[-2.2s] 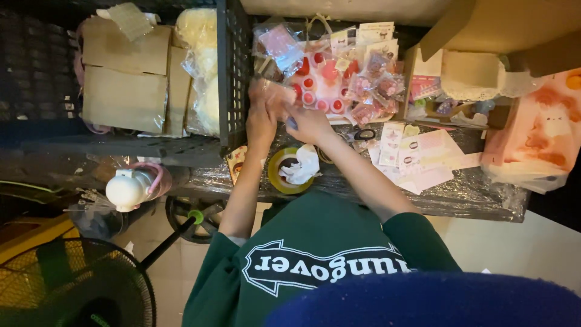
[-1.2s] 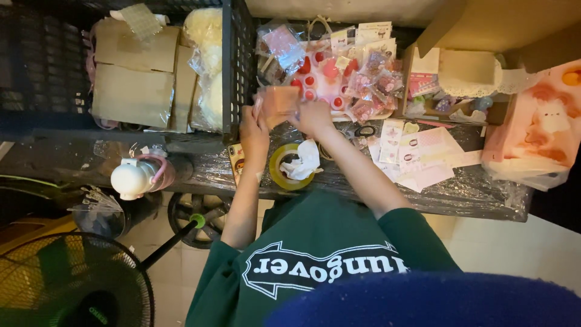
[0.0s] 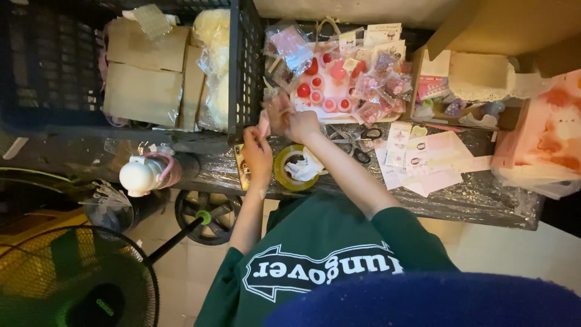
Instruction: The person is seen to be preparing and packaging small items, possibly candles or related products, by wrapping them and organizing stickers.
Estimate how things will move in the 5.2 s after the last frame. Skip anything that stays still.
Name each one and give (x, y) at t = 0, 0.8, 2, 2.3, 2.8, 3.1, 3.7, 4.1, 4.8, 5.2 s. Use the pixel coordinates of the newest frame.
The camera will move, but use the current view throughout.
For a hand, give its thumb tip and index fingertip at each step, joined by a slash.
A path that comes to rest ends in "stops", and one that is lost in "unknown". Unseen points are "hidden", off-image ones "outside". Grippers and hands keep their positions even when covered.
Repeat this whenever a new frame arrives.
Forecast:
small clear bag with orange print: (264, 123) (286, 139) (311, 154) (310, 154) (312, 153) (311, 156) (311, 156) (313, 155) (308, 155) (320, 155)
small mint green candle: hidden (324, 137) (330, 156) (333, 154) (332, 161) (332, 160) (328, 162) (325, 156) (315, 163) (323, 161)
left hand: (260, 134)/(258, 132) (293, 140)/(291, 130) (318, 162)/(318, 153) (318, 161)/(320, 155) (318, 160)/(319, 160) (318, 163)/(320, 161) (322, 166)/(323, 161) (324, 165)/(323, 154) (310, 150)/(312, 146) (317, 152)/(316, 145)
right hand: (289, 129)/(295, 125) (324, 140)/(320, 130) (332, 164)/(326, 148) (340, 162)/(332, 146) (342, 166)/(330, 152) (338, 168)/(328, 154) (334, 170)/(327, 154) (330, 167)/(326, 152) (347, 148)/(327, 154) (337, 151)/(335, 149)

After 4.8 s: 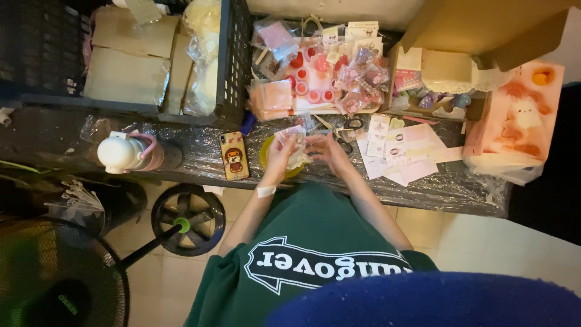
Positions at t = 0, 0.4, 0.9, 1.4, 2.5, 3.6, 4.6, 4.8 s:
small clear bag with orange print: (292, 142) (304, 142) (310, 136) (307, 142) (308, 139) (313, 136) (314, 146) (328, 149)
left hand: (294, 137)/(296, 134) (300, 138)/(300, 132) (299, 135)/(300, 133) (297, 137)/(296, 137) (298, 136)/(299, 134) (307, 143)/(305, 146) (306, 147)/(303, 142) (319, 147)/(320, 144)
right hand: (329, 134)/(310, 140) (319, 138)/(318, 136) (323, 131)/(323, 135) (319, 135)/(316, 136) (320, 137)/(319, 137) (323, 138)/(325, 143) (319, 154)/(320, 142) (336, 154)/(336, 148)

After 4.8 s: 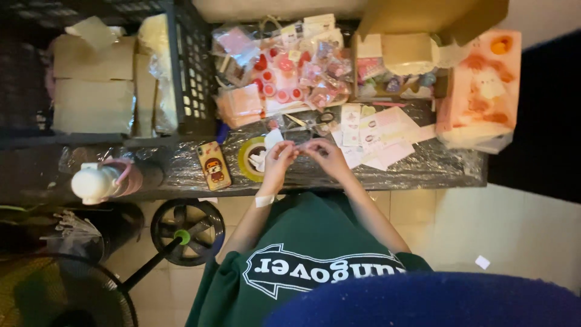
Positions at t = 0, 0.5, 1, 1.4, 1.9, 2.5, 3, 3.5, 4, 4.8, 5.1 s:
small clear bag with orange print: (299, 148) (367, 137) (350, 115) (328, 122) (335, 118) (341, 115) stops
white printed sticker sheets: (360, 129) (360, 129) (360, 129) (360, 129) (360, 129) (362, 132) (389, 139) (378, 145) (365, 146) (356, 139) (370, 138)
pastel paper cards: (391, 134) (391, 134) (391, 134) (391, 134) (391, 134) (398, 133) (403, 129) (394, 136) (410, 149) (416, 145) (407, 140)
left hand: (290, 148)/(291, 144) (329, 159)/(324, 150) (334, 145)/(322, 125) (328, 156)/(323, 150) (335, 139)/(330, 119) (346, 140)/(341, 125) (368, 149)/(360, 138) (357, 150)/(364, 132) (369, 162)/(370, 136) (353, 137)/(347, 137) (372, 142)/(357, 131)
right hand: (308, 152)/(308, 145) (368, 137)/(370, 137) (348, 118)/(349, 117) (332, 125)/(337, 123) (341, 118)/(348, 118) (370, 140)/(367, 122) (407, 147)/(412, 130) (400, 151)/(416, 132) (422, 146)/(423, 145) (429, 145)/(430, 140) (425, 139)/(418, 134)

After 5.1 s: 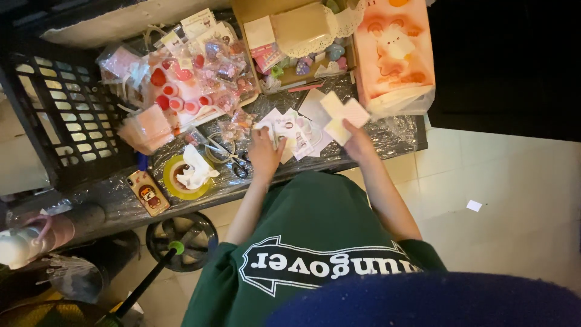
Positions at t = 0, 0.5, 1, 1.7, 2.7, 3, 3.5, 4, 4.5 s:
white printed sticker sheets: (289, 133) (283, 132) (289, 131) (283, 129) (266, 135) (263, 134) (273, 131) (280, 126) (294, 127)
pastel paper cards: (345, 117) (321, 109) (334, 123) (342, 125) (315, 117) (306, 124) (324, 118) (322, 122) (312, 149)
left hand: (284, 139)/(266, 133) (267, 139)/(264, 141) (274, 143)/(255, 130) (283, 136)/(275, 132) (262, 143)/(245, 131) (259, 142)/(234, 125) (263, 140)/(260, 130) (273, 134)/(275, 125) (288, 135)/(285, 126)
right hand: (345, 120)/(340, 115) (323, 117)/(329, 103) (334, 130)/(347, 119) (338, 133)/(346, 121) (323, 118)/(325, 109) (312, 123)/(316, 101) (332, 114)/(329, 109) (324, 119)/(323, 113) (312, 125)/(308, 127)

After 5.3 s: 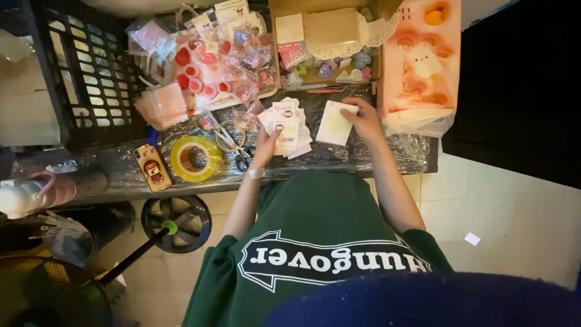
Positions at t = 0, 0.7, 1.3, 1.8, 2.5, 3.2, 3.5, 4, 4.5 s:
white printed sticker sheets: (286, 124) (293, 113) (310, 123) (317, 120) (324, 120) (324, 124) stops
pastel paper cards: (336, 123) (302, 132) (316, 136) (318, 136) (332, 133) (332, 136) stops
left hand: (278, 130)/(276, 120) (297, 125)/(288, 115) (295, 132)/(281, 115) (307, 139)/(306, 127) (308, 133)/(303, 119) (248, 152)/(244, 147) (225, 159)/(223, 157) (171, 169)/(170, 166) (176, 157)/(176, 153)
right hand: (342, 111)/(344, 102) (308, 125)/(308, 119) (324, 136)/(333, 121) (315, 146)/(316, 126) (331, 129)/(340, 110) (336, 119)/(337, 107) (297, 132)/(298, 119) (227, 154)/(231, 149) (222, 150)/(225, 141)

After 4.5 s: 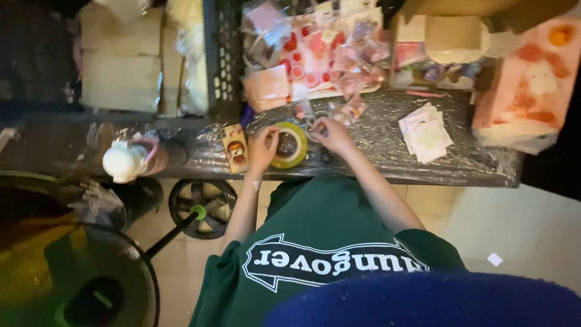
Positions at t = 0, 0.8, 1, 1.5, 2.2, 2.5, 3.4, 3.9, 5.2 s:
small purple candle: (434, 72) (425, 79) (421, 79) (418, 88) (322, 133) (379, 126) (434, 140) (453, 145) (436, 137)
white tissue sheet: hidden hidden hidden hidden hidden hidden (493, 137) (525, 138) outside
left hand: (278, 134)/(278, 130) (395, 107)/(396, 102) (359, 110)/(358, 103) (305, 129)/(302, 125) (325, 143)/(323, 123) (380, 135)/(381, 119) (438, 149)/(434, 133) (453, 157)/(453, 138) (438, 147)/(434, 130)
right hand: (314, 136)/(317, 128) (414, 85)/(429, 76) (412, 85)/(428, 79) (412, 95)/(424, 79) (327, 145)/(324, 125) (445, 130)/(452, 119) (496, 140)/(498, 144) (534, 139)/(533, 141) outside

